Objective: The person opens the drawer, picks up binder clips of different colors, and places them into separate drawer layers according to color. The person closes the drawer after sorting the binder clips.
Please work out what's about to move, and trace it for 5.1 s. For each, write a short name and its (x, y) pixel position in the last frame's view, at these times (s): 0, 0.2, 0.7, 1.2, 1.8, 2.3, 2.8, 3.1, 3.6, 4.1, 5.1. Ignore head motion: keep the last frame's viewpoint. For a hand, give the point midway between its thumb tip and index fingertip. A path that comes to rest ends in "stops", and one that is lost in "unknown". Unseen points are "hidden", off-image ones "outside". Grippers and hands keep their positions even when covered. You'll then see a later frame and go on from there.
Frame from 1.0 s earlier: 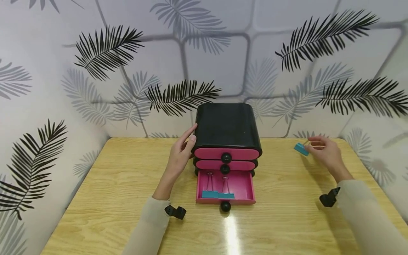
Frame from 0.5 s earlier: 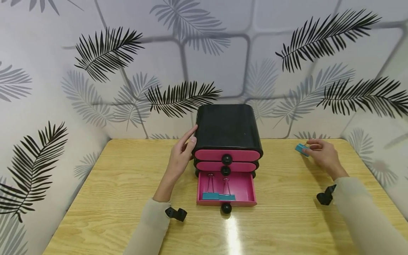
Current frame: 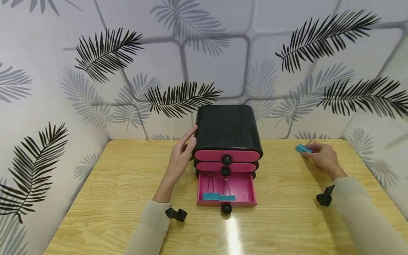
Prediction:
blue binder clip: (303, 149) (303, 150) (304, 149) (308, 147) (309, 147) (306, 153) (302, 156) (302, 160) (298, 164) (294, 170) (279, 182)
right hand: (296, 149) (296, 150) (297, 148) (301, 145) (302, 147) (301, 151) (299, 155) (298, 159) (297, 162) (293, 169) (281, 180)

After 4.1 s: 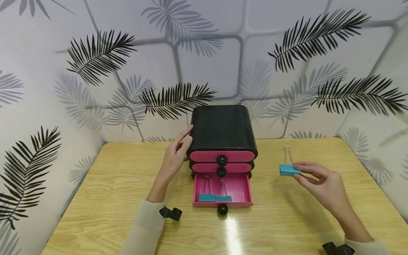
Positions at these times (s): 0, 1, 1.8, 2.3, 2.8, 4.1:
blue binder clip: (289, 169) (275, 181) (266, 191) (261, 196) (256, 198) (244, 193)
right hand: (288, 168) (276, 180) (269, 189) (263, 193) (259, 194) (246, 189)

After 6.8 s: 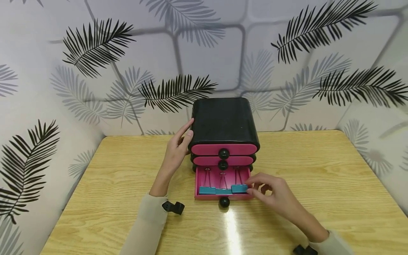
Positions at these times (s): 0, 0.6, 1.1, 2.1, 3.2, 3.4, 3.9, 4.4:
pink drawer with black knob: (224, 185) (224, 185) (224, 185) (224, 185) (223, 182) (223, 180) (223, 176) hidden
right hand: (244, 183) (234, 195) (228, 199) (224, 198) (224, 189) (223, 186) (223, 179) unknown

